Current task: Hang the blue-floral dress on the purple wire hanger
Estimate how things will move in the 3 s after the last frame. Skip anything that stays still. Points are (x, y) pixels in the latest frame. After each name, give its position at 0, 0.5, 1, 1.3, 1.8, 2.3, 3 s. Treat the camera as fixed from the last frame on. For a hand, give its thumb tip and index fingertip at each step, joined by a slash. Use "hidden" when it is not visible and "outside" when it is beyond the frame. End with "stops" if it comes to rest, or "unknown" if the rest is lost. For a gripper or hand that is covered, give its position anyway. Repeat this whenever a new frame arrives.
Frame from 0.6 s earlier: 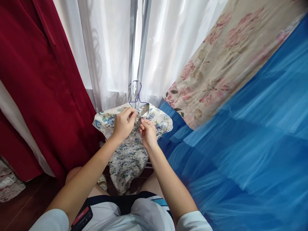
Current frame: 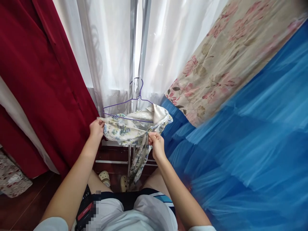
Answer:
blue-floral dress: (137, 133) (153, 155) (133, 178) (137, 162) (128, 141) (130, 143) (126, 144)
left hand: (100, 117)/(101, 121) (143, 140)/(144, 141) (137, 157)/(144, 158) (118, 161)/(120, 165) (98, 120)/(103, 122) (94, 117)/(97, 118) (91, 121)/(93, 120)
right hand: (150, 133)/(151, 135) (168, 156)/(170, 158) (144, 171)/(136, 168) (150, 151)/(149, 148) (149, 125)/(148, 119) (148, 126)/(147, 124) (148, 126)/(146, 125)

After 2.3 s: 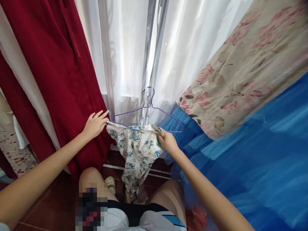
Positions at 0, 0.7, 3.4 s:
left hand: (106, 123)/(108, 123) (103, 126)/(105, 125) (116, 115)/(117, 110)
right hand: (158, 135)/(156, 132) (158, 134)/(156, 134) (177, 126)/(167, 130)

